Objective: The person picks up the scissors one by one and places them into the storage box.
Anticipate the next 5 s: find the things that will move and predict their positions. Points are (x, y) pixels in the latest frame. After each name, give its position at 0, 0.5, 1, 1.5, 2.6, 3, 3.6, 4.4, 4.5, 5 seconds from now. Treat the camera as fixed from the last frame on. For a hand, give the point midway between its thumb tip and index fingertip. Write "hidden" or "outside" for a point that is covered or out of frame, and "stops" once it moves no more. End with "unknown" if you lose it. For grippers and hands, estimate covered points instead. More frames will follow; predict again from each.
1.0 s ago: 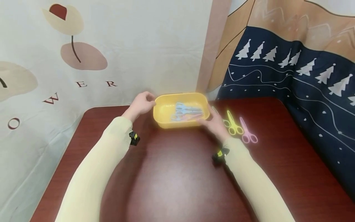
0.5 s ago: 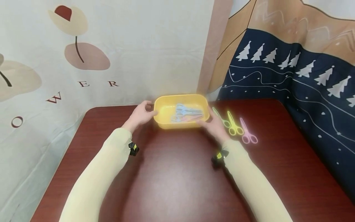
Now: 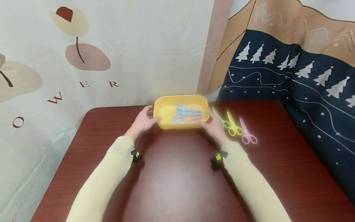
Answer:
left hand: (151, 111) (152, 113) (155, 114) (158, 113) (157, 113) stops
right hand: (197, 113) (196, 112) (196, 113) (196, 112) (197, 112) (197, 112) (198, 113) (215, 118) (216, 118) (217, 120)

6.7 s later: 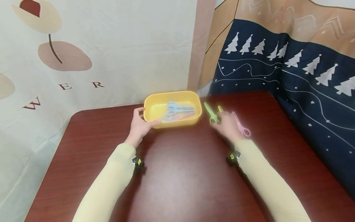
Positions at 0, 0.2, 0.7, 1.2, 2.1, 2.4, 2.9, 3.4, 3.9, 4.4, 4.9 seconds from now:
green scissors: (212, 113) (212, 113) (212, 114) (212, 114) (213, 114) (213, 113) (214, 113) (215, 111) (217, 108) (216, 105) (213, 102)
right hand: (208, 121) (209, 121) (209, 122) (210, 121) (210, 118) (209, 118) (210, 116) (213, 112) (215, 109) (214, 105) (212, 102)

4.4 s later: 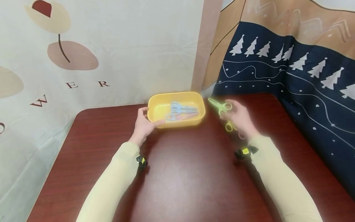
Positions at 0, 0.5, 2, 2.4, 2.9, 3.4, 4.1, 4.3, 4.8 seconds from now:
green scissors: (220, 106) (217, 103) (201, 102) (197, 101) (193, 101) (188, 101) (182, 103) (180, 103) (176, 103)
right hand: (218, 106) (216, 103) (201, 101) (198, 101) (194, 99) (189, 99) (182, 99) (180, 100) (175, 101)

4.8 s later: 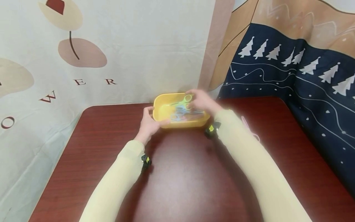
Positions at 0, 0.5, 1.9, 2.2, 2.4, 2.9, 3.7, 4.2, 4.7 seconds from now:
green scissors: (182, 104) (180, 106) hidden (176, 113) stops

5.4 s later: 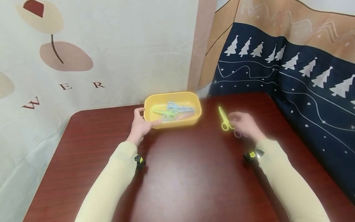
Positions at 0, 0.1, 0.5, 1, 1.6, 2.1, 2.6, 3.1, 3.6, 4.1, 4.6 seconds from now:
yellow scissors: (225, 120) (225, 120) (225, 120) (225, 120) (225, 120) (224, 118) (224, 117) (223, 118) (224, 116) (225, 115) (225, 111)
right hand: (225, 119) (224, 120) (224, 121) (221, 122) (221, 123) (221, 123) (221, 121) (220, 121) (222, 119) (222, 116) (223, 111)

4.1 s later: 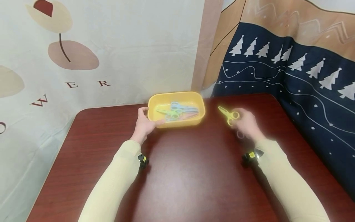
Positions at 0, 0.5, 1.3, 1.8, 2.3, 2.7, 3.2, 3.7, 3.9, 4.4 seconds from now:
yellow scissors: (229, 115) (229, 111) (226, 107) (221, 105) (216, 102) (211, 100) (206, 98) (201, 97) (198, 96) (193, 95)
right hand: (226, 116) (227, 112) (223, 107) (219, 104) (214, 103) (209, 101) (204, 100) (199, 98) (198, 97) (193, 95)

